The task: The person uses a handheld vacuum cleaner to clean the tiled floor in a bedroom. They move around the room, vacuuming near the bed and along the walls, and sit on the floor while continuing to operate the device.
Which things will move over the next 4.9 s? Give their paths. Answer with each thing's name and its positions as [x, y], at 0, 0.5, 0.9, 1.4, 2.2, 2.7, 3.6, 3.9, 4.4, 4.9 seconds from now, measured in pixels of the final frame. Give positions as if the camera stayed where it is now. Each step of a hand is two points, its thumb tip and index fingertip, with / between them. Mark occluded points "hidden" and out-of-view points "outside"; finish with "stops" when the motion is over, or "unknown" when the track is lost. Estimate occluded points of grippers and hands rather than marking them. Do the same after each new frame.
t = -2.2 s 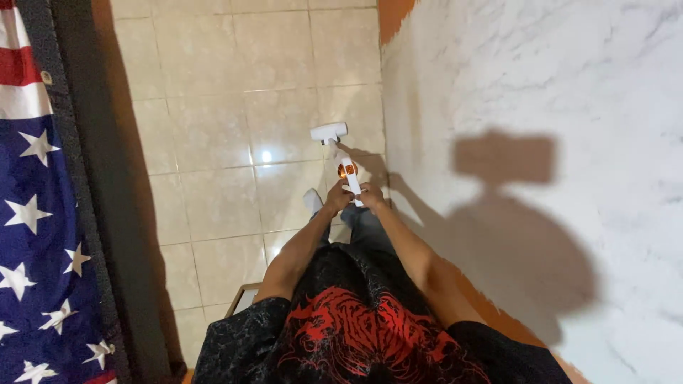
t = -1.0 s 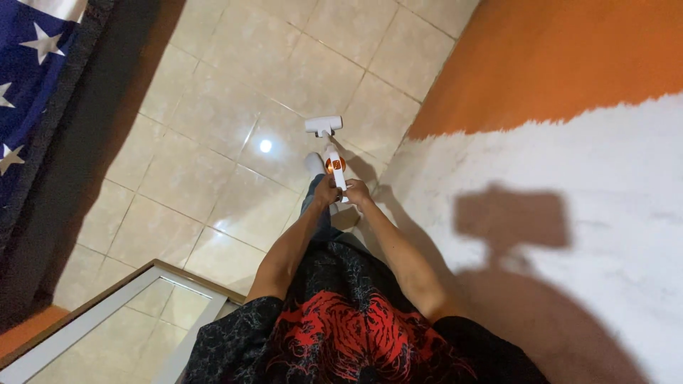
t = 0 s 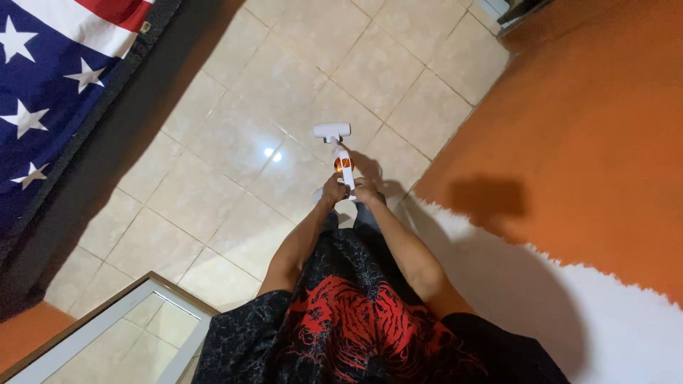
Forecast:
white stick vacuum cleaner: [341, 157] [339, 114] [339, 90] [334, 53] [323, 15] [343, 24] [377, 39] [370, 28] outside outside
left hand: [348, 189]/[345, 179] [353, 143]/[346, 134] [358, 118]/[349, 108] [357, 78]/[347, 72] [351, 39]/[339, 34] [367, 45]/[356, 37] [393, 48]/[396, 55] [399, 46]/[389, 36] [385, 14]/[373, 11] [388, 3]/[377, 4]
right hand: [347, 191]/[350, 182] [349, 151]/[350, 141] [355, 121]/[355, 113] [355, 85]/[353, 78] [348, 44]/[346, 38] [367, 54]/[365, 47] [397, 72]/[394, 65] [391, 63]/[388, 58] [383, 30]/[380, 27] [386, 16]/[384, 13]

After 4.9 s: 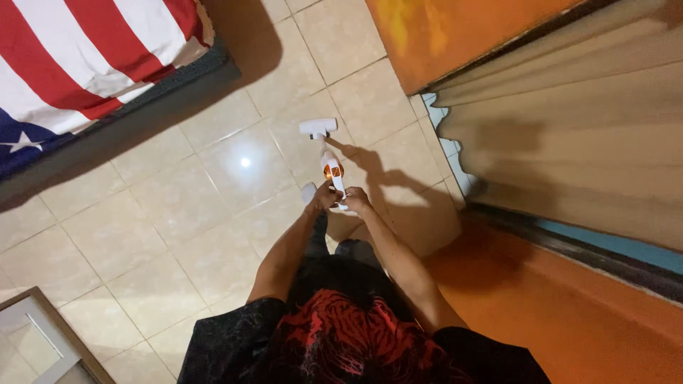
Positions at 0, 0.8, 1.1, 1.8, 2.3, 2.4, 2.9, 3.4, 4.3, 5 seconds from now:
white stick vacuum cleaner: [330, 161] [359, 202] [356, 191] [353, 139] [358, 131] [361, 136] [389, 160] [399, 157] [393, 87] [435, 129]
left hand: [344, 194]/[338, 184] [374, 230]/[369, 219] [375, 218]/[369, 208] [375, 174]/[368, 166] [378, 167]/[372, 159] [380, 168]/[374, 161] [405, 182]/[405, 185] [405, 168]/[408, 175] [416, 113]/[408, 109] [449, 139]/[450, 142]
right hand: [338, 202]/[341, 194] [369, 231]/[368, 226] [367, 221]/[367, 216] [367, 175]/[368, 169] [371, 170]/[373, 163] [373, 174]/[375, 167] [399, 193]/[398, 188] [415, 186]/[411, 184] [414, 119]/[413, 120] [455, 159]/[452, 154]

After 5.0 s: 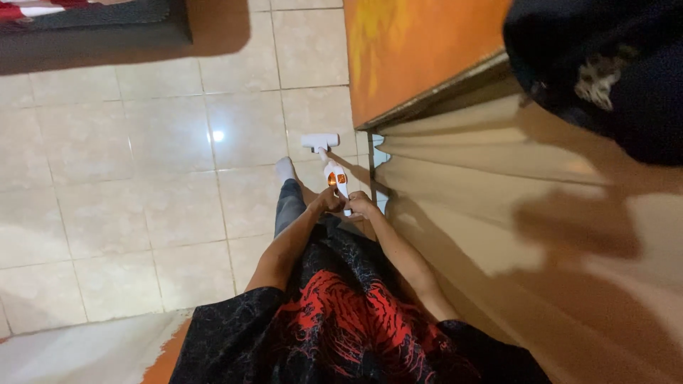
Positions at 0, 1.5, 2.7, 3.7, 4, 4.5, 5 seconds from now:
white stick vacuum cleaner: [333, 172] [301, 95] outside outside outside outside outside
left hand: [343, 187]/[345, 190] [317, 124]/[312, 118] outside outside outside [309, 45]/[306, 36] [308, 2]/outside
right hand: [342, 208]/[343, 203] [316, 134]/[314, 127] [292, 22]/[292, 22] outside [295, 16]/[299, 14] [295, 11]/[291, 21] [300, 10]/[306, 15]

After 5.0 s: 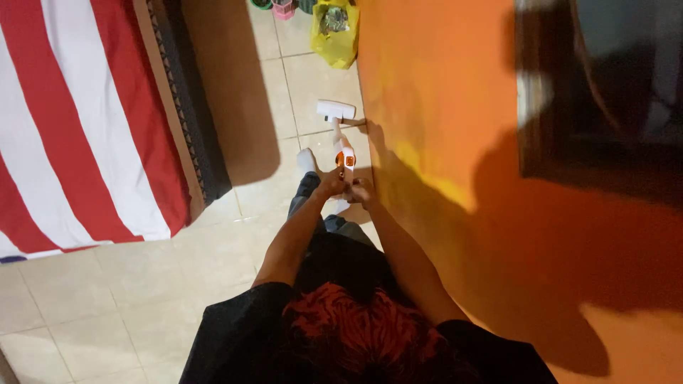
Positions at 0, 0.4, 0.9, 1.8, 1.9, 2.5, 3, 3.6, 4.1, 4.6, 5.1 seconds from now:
white stick vacuum cleaner: [343, 148] [341, 127] [344, 136] [325, 179] [323, 177] [286, 143] [268, 121] [262, 78] [260, 38] [263, 49] [262, 92]
left hand: [351, 183]/[347, 170] [348, 166]/[345, 152] [358, 167]/[354, 153] [338, 197]/[340, 196] [327, 192]/[333, 194] [311, 174]/[303, 164] [287, 149]/[283, 142] [286, 109]/[281, 100] [283, 64]/[279, 60] [278, 81]/[278, 79] [277, 114]/[278, 109]
right hand: [342, 186]/[347, 183] [346, 168]/[346, 167] [353, 169]/[355, 165] [334, 217]/[330, 207] [337, 215]/[333, 206] [311, 184]/[307, 180] [288, 161]/[289, 155] [288, 119]/[287, 113] [291, 83]/[288, 83] [286, 91]/[286, 90] [284, 128]/[284, 124]

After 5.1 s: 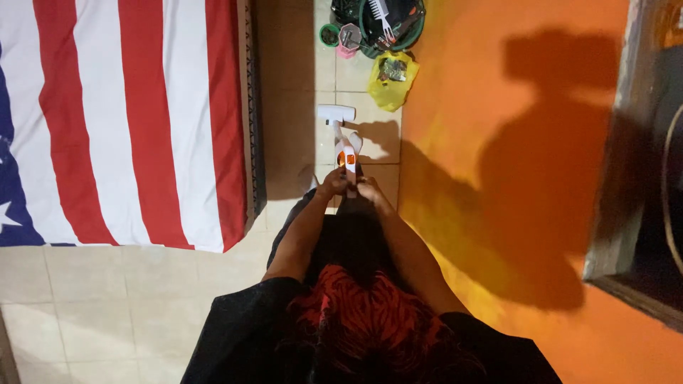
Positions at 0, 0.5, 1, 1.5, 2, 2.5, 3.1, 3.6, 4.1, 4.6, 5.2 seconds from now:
white stick vacuum cleaner: [344, 149] [339, 152] [353, 121] [368, 101] [359, 127] [341, 170] [363, 210] [376, 208] [382, 174] [384, 157] [365, 202]
left hand: [358, 176]/[357, 168] [345, 187]/[343, 175] [363, 155]/[360, 145] [379, 133]/[375, 124] [371, 163]/[367, 152] [348, 206]/[344, 193] [374, 239]/[368, 234] [387, 243]/[384, 236] [391, 209]/[385, 198] [390, 190]/[386, 182] [388, 225]/[380, 217]
right hand: [355, 183]/[353, 177] [336, 191]/[337, 186] [359, 162]/[357, 156] [378, 142]/[375, 140] [367, 164]/[367, 161] [335, 209]/[339, 205] [362, 236]/[362, 230] [371, 243]/[373, 237] [379, 213]/[381, 208] [392, 199]/[386, 194] [390, 235]/[384, 227]

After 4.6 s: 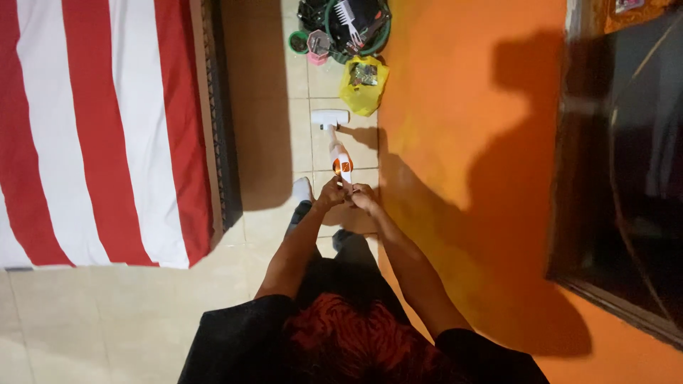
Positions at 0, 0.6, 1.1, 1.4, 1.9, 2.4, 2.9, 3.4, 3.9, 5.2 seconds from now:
white stick vacuum cleaner: [339, 155] [322, 201] [313, 222] [305, 216] [313, 241] [294, 250] [260, 247] [230, 251] [206, 254] [108, 265]
left hand: [347, 187]/[344, 180] [347, 224]/[339, 216] [340, 242]/[332, 236] [332, 233]/[324, 227] [344, 245]/[336, 243] [328, 244]/[319, 243] [293, 244]/[284, 242] [257, 242]/[249, 240] [232, 247]/[226, 245] [138, 261]/[133, 261]
right hand: [349, 197]/[344, 192] [349, 233]/[343, 226] [344, 252]/[338, 244] [343, 245]/[340, 232] [349, 254]/[341, 246] [330, 254]/[324, 251] [299, 248]/[292, 247] [261, 248]/[258, 246] [238, 246]/[231, 239] [146, 257]/[142, 255]

